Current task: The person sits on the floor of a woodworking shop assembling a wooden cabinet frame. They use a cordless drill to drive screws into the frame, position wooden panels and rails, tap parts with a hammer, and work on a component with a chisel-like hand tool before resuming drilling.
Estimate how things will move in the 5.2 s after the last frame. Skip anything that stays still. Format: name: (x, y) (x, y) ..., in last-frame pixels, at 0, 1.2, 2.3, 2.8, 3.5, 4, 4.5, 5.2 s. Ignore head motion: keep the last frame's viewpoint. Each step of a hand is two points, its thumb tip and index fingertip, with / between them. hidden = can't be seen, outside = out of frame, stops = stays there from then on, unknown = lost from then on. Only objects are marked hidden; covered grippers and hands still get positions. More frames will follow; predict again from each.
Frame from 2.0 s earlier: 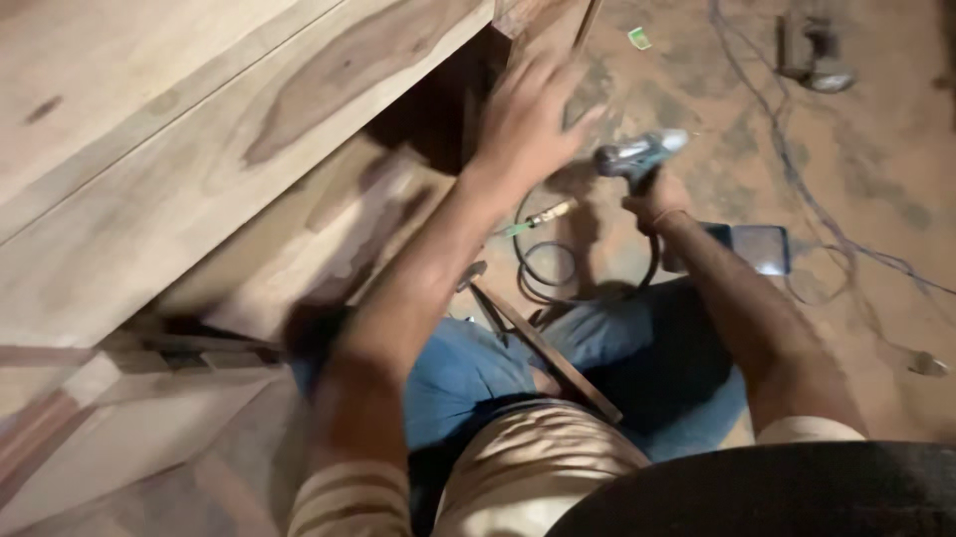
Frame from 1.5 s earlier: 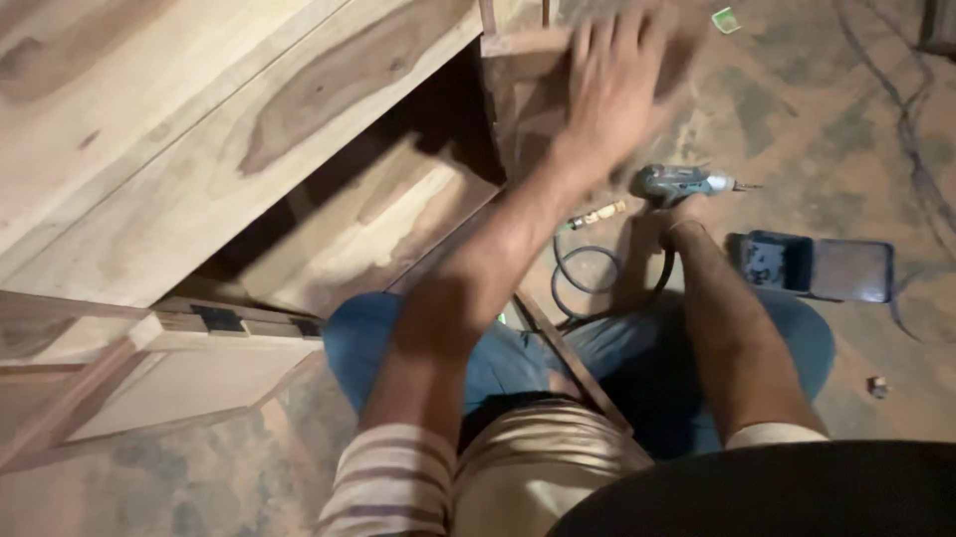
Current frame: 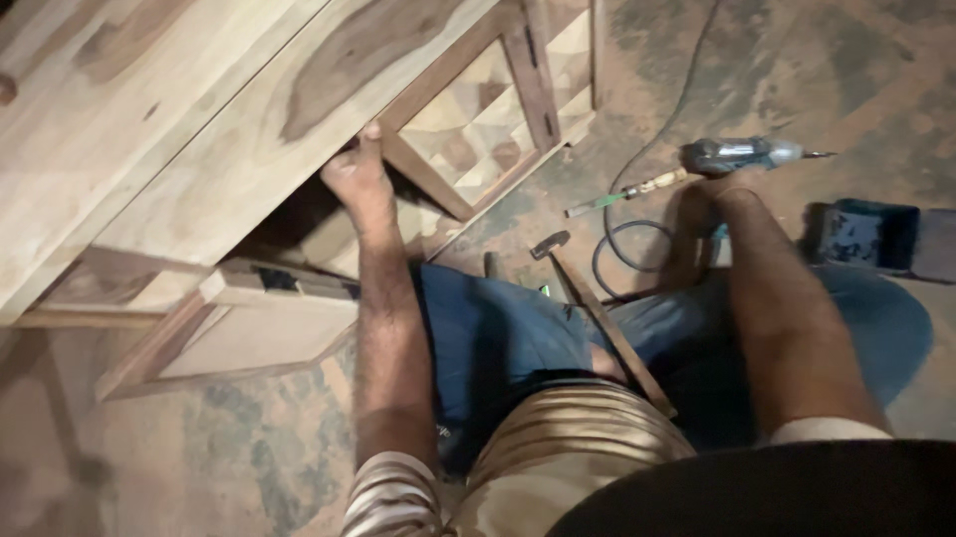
wooden cabinet door with patterned panel: (466, 119) (479, 115) (460, 149) (471, 140) (485, 128) (493, 136) (482, 126) (489, 120)
left hand: (374, 125)/(358, 116) (390, 123)/(361, 106) (353, 139)/(336, 124) unknown
right hand: (691, 176)/(737, 162) outside (573, 257)/(585, 240) (576, 266)/(588, 246) (577, 257)/(587, 236) stops

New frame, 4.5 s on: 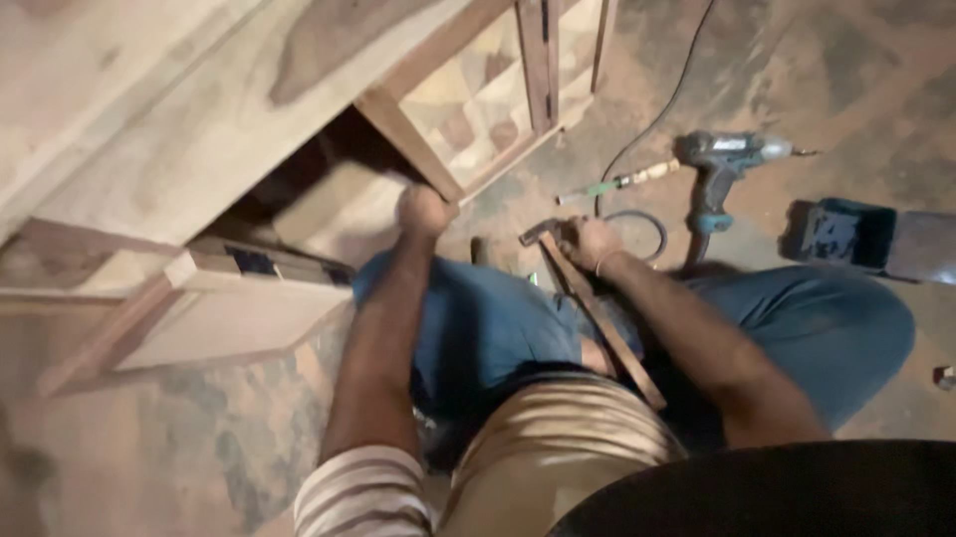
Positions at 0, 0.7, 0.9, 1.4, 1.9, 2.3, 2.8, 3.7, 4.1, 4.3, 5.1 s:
wooden cabinet door with patterned panel: (460, 98) (467, 94) (479, 93) (478, 96) (463, 94) (462, 89) (456, 93) (445, 122) (436, 132) (437, 137) (466, 172)
right hand: (559, 244)/(567, 225) (556, 241)/(565, 223) (559, 240)/(568, 218) (557, 241)/(567, 222) (555, 239)/(566, 219) (538, 187)/(556, 158) (476, 29)/outside (553, 148)/(572, 115) (522, 158)/(563, 106) (513, 151)/(559, 102) (545, 238)/(546, 222)

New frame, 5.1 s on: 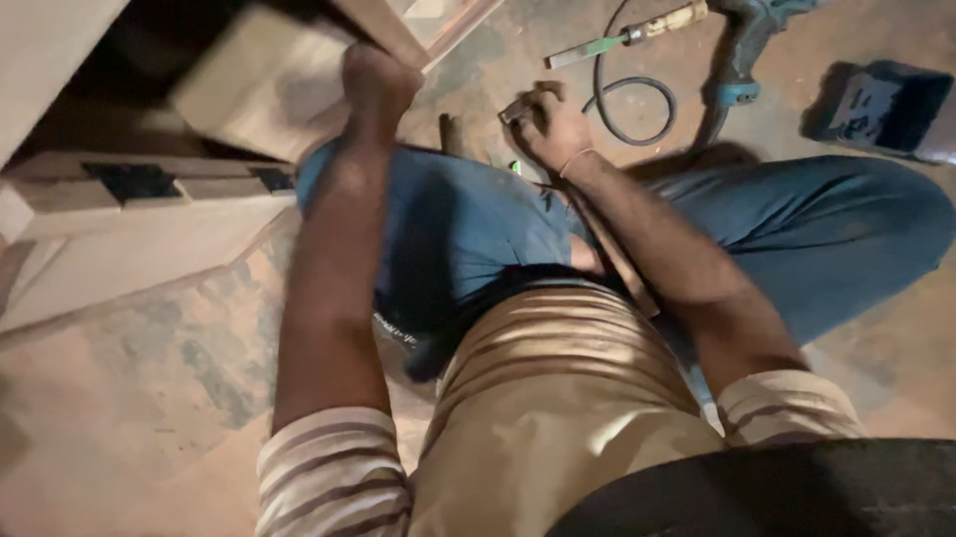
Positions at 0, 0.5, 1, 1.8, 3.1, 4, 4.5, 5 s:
wooden cabinet door with patterned panel: (418, 18) outside outside outside outside (454, 4) (439, 37) outside
right hand: (522, 113)/(524, 91) (526, 105)/(539, 82) (520, 98)/(537, 80) (525, 107)/(540, 86) outside (532, 34)/outside (538, 100)/(550, 84) (523, 96)/(542, 70)

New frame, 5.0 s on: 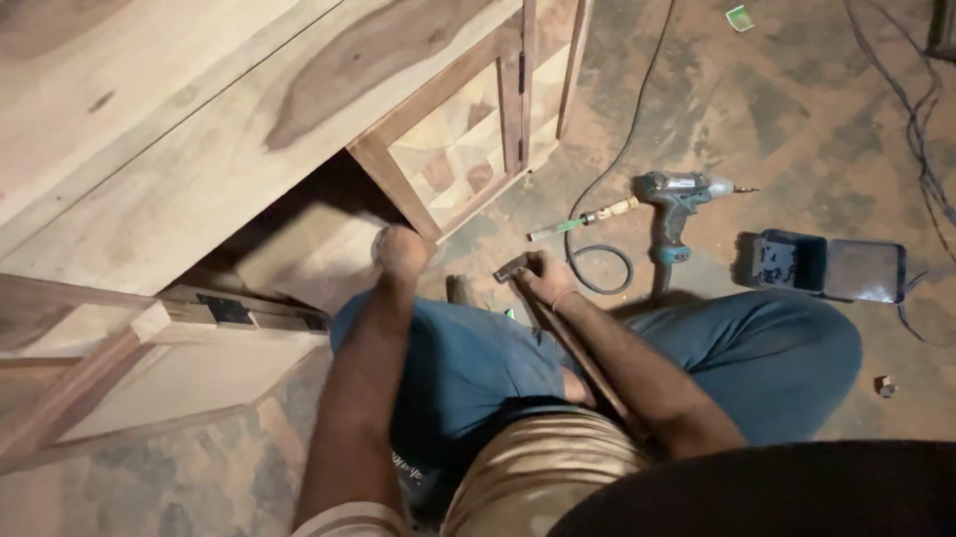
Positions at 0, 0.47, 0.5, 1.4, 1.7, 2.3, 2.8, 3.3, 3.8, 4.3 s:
wooden cabinet door with patterned panel: (448, 137) (447, 137) (447, 138) (446, 137) (460, 149) (619, 99) (547, 75) stops
left hand: (431, 243)/(413, 238) (431, 244)/(415, 240) (432, 245)/(415, 240) (433, 242)/(416, 241) (462, 279)/(442, 268) (564, 315)/(554, 292) (581, 342)/(584, 302) (581, 358)/(574, 325) (574, 352)/(565, 321) (517, 245)/(504, 236)
right hand: (512, 267)/(525, 249) (513, 267)/(526, 253) (513, 268)/(526, 253) (512, 269)/(527, 257) (517, 258)/(536, 235) (677, 105)/(700, 92) (628, 29)/(635, 3) (620, 146)/(634, 126) (622, 256)/(629, 244) (617, 244)/(632, 241)

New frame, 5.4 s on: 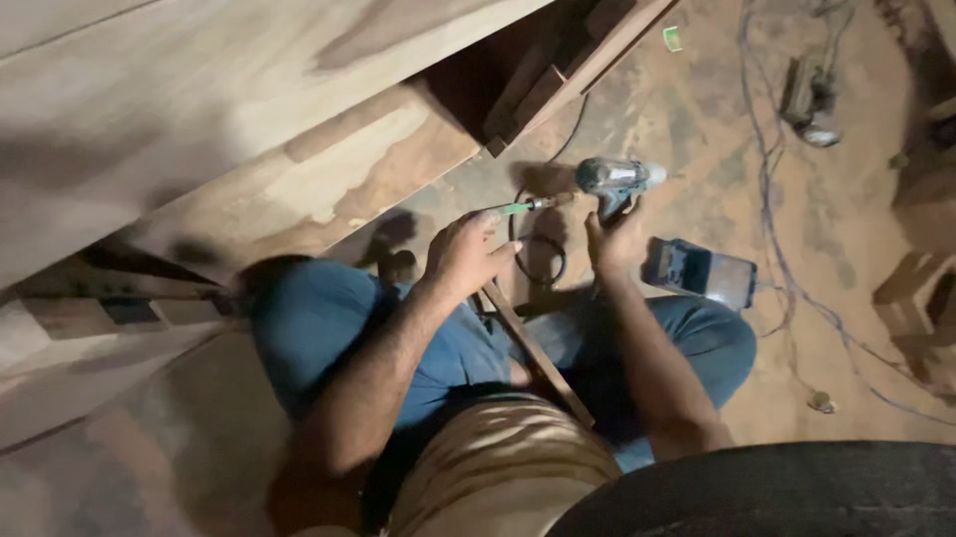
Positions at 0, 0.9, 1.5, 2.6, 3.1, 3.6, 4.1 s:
teal and grey power drill: (615, 182) (469, 155) (476, 153) (473, 120) stops
left hand: (519, 247)/(499, 215) (447, 173)/(436, 142) (453, 171)/(443, 145) (447, 114)/(434, 82) (452, 125)/(431, 75) (450, 146)/(428, 114) (442, 115)/(433, 84)
right hand: (590, 213)/(641, 192) (474, 228)/(509, 161) (476, 224)/(512, 159) (448, 200)/(498, 137) (451, 204)/(495, 144) (448, 211)/(490, 143) (451, 212)/(502, 138)

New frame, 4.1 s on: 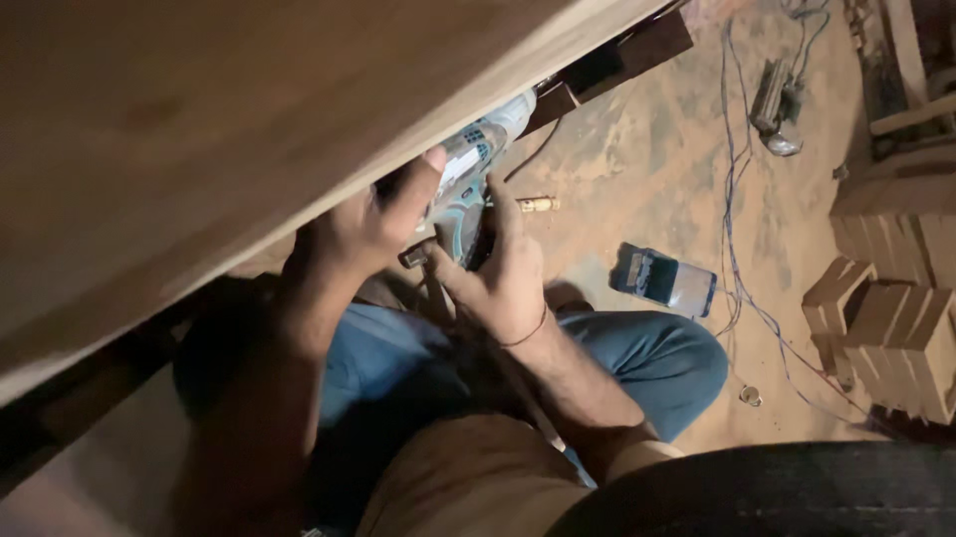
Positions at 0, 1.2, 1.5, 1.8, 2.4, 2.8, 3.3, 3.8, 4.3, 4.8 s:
teal and grey power drill: (472, 161) (475, 215) (520, 225) (473, 243) (444, 228) (480, 226) (477, 226) (466, 227) (463, 216) (431, 165)
small screw: hidden hidden hidden hidden hidden hidden (605, 149) (609, 144) (591, 121) (555, 62)
left hand: (434, 158)/(423, 116) (467, 266)/(455, 209) (520, 240)/(489, 203) (493, 268)/(493, 262) (458, 260)/(453, 261) (494, 262)/(482, 241) (517, 276)/(513, 231) (506, 273)/(506, 240) (508, 262)/(504, 242) (479, 204)/(474, 194)
right hand: (432, 254)/(496, 171) (473, 288)/(512, 221) (502, 276)/(541, 233) (506, 319)/(530, 269) (634, 274)/(643, 274) (646, 250)/(647, 234) (625, 158)/(626, 149) (621, 141)/(614, 137) (611, 119)/(604, 100) (554, 83)/(540, 69)

